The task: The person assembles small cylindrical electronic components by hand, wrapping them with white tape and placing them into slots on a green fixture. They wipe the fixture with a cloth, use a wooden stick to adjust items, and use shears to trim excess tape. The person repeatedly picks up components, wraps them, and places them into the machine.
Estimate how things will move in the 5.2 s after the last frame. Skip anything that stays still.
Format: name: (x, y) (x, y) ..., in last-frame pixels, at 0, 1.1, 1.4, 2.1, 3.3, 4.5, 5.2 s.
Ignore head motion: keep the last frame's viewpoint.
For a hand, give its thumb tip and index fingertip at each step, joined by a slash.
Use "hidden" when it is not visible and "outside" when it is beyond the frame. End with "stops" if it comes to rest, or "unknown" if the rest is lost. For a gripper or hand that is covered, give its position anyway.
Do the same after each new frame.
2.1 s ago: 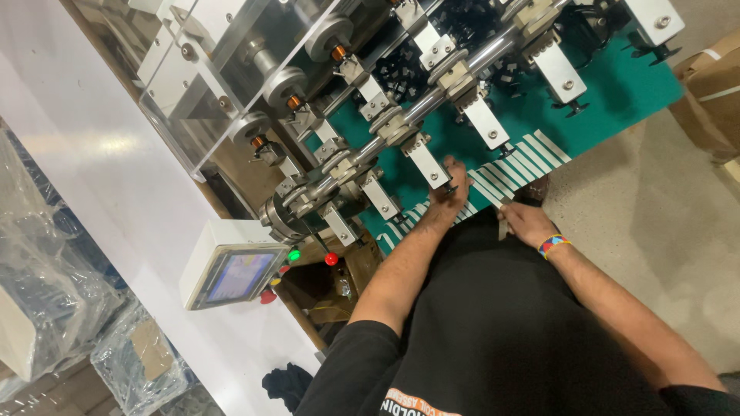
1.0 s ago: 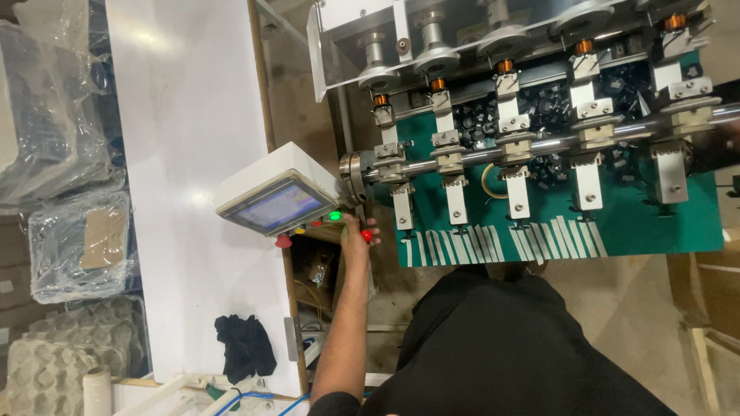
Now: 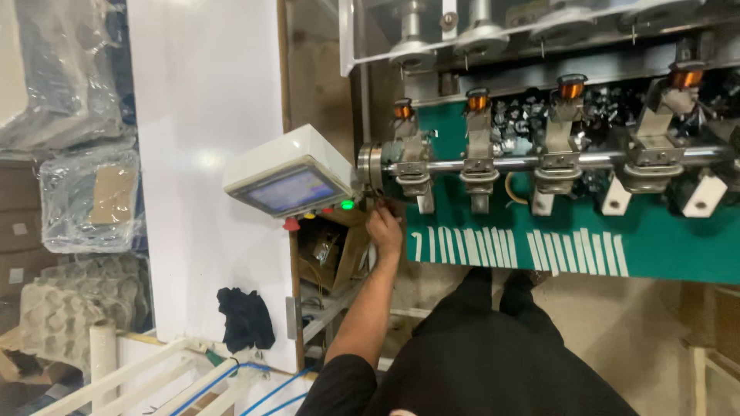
roll of white tape: (521, 187) (521, 187) (513, 197) (538, 282) (530, 292) (542, 290) (529, 295)
short lever with red ball knob: (380, 210) (378, 228) stops
left hand: (380, 194)/(385, 194) (451, 284)/(445, 281) (456, 261)/(449, 246) (526, 285)/(520, 266) (519, 230)/(512, 230) (516, 264)/(510, 240) (520, 235)/(513, 224)

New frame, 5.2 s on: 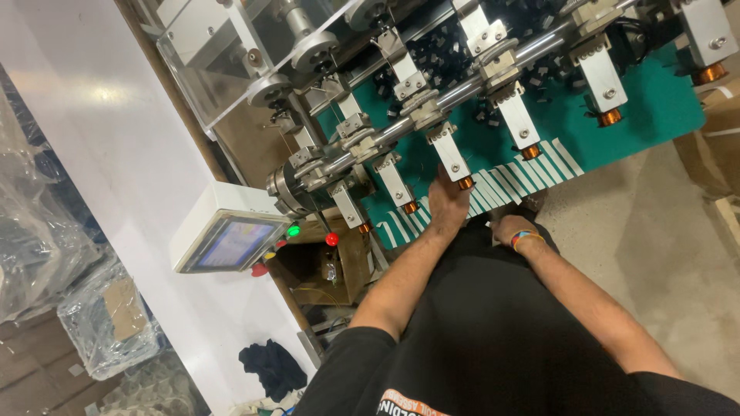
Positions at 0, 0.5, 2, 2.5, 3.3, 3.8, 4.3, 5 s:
roll of white tape: (496, 232) (440, 189) hidden hidden hidden (389, 140) stops
black-handled shears: (626, 39) hidden outside outside outside outside outside (544, 19)
left hand: (471, 178)/(460, 171) (427, 249)/(421, 250) outside outside outside outside outside outside/(439, 9)
right hand: (479, 216)/(488, 233) (454, 210)/(449, 194) outside outside outside outside outside (568, 32)/outside

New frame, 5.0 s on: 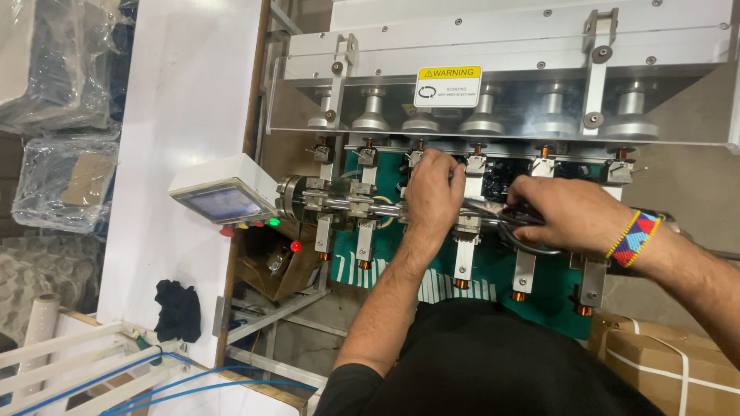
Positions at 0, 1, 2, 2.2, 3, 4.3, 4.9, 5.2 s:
black-handled shears: (509, 222) (426, 205) (359, 197) (330, 195) (321, 214) (308, 230) (501, 300) (520, 286)
left hand: (465, 168)/(458, 168) (418, 173)/(407, 178) (361, 164)/(355, 167) (371, 170)/(366, 172) (357, 159)/(354, 157) (312, 159)/(309, 160) (344, 163)/(343, 163) (357, 163)/(353, 162)
right hand: (517, 239)/(516, 203) (464, 225)/(467, 187) (425, 225)/(429, 184) (396, 217)/(403, 185) (400, 251)/(402, 221) (387, 271)/(387, 241) (513, 312)/(524, 296) (543, 234)/(558, 225)

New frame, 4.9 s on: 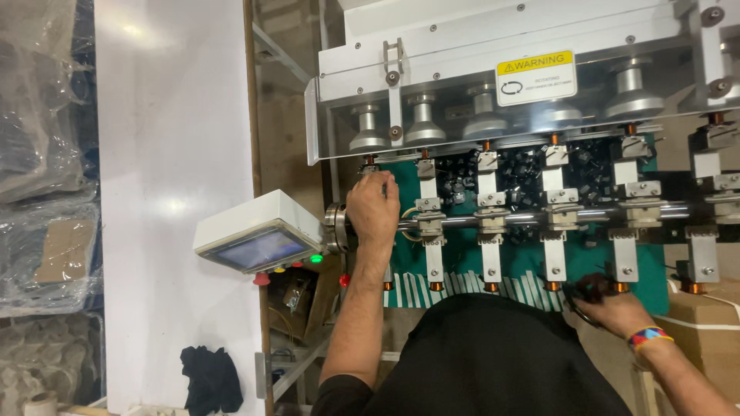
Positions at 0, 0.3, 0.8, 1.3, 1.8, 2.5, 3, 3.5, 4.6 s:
black-handled shears: (587, 294) (612, 276) (663, 238) (663, 238) hidden hidden hidden hidden hidden
left hand: (390, 180)/(388, 180) (411, 178)/(405, 177) (608, 241)/(594, 235) (623, 296)/(604, 285) (556, 244)/(544, 233) (317, 282)/(324, 262) (306, 269)/(309, 254) (299, 266)/(308, 253) (435, 266)/(431, 265)
right hand: (579, 301)/(583, 282) (595, 215)/(608, 204) (577, 308)/(572, 297) (619, 311)/(617, 300) (580, 298)/(578, 290) (552, 306)/(553, 300) (540, 303)/(542, 301) (539, 304)/(540, 299) (544, 306)/(545, 305)

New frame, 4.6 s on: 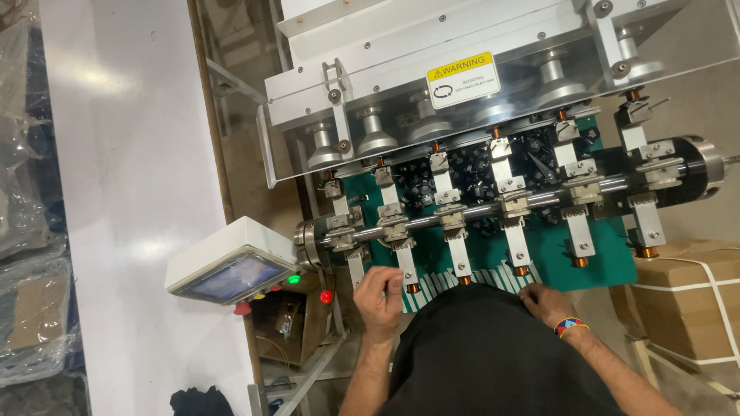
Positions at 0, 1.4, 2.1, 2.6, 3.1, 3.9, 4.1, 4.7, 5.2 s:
black-handled shears: hidden hidden hidden (576, 269) (567, 219) (514, 189) (509, 185) (515, 187) (519, 185)
left hand: (401, 271)/(399, 271) (474, 148)/(467, 128) (469, 158)/(466, 150) (455, 156)/(463, 146) (458, 135)/(458, 137) (463, 134)/(462, 135) (463, 132)/(464, 132) (459, 131)/(459, 133) (452, 130)/(453, 133)
right hand: (520, 294)/(521, 293) (554, 293)/(552, 289) (559, 205)/(572, 177) (572, 282)/(574, 263) (509, 241)/(536, 204) (472, 198)/(493, 174) stops

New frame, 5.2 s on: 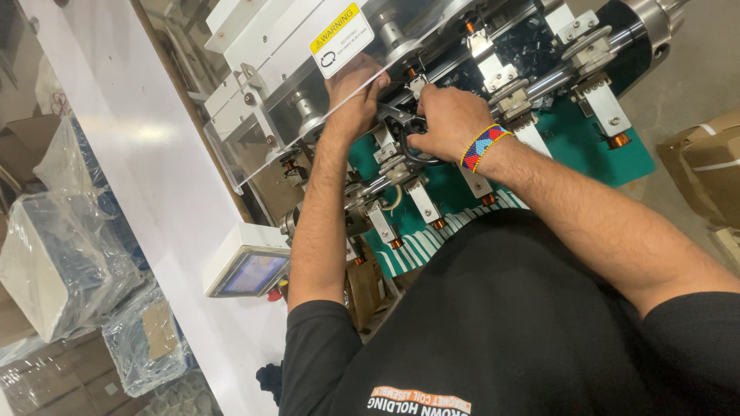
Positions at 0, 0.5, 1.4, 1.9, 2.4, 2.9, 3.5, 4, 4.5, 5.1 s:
black-handled shears: (402, 122) (405, 121) (401, 122) (399, 124) (400, 119) (523, 181) (584, 220) (586, 222) (592, 202) hidden
left hand: (380, 81)/(383, 83) (382, 84)/(383, 87) (384, 87)/(384, 91) (383, 88)/(382, 90) (388, 85)/(386, 85) (402, 102)/(398, 94) (424, 96)/(419, 99) (414, 86)/(410, 84) (461, 79)/(450, 78) (457, 79)/(453, 78)
right hand: (412, 142)/(428, 109) (416, 142)/(431, 109) (409, 140)/(425, 106) (410, 138)/(425, 103) (412, 138)/(425, 108) (528, 197)/(540, 172) (587, 223)/(595, 213) (589, 225)/(593, 213) (590, 201)/(596, 191) (538, 111)/(548, 82)

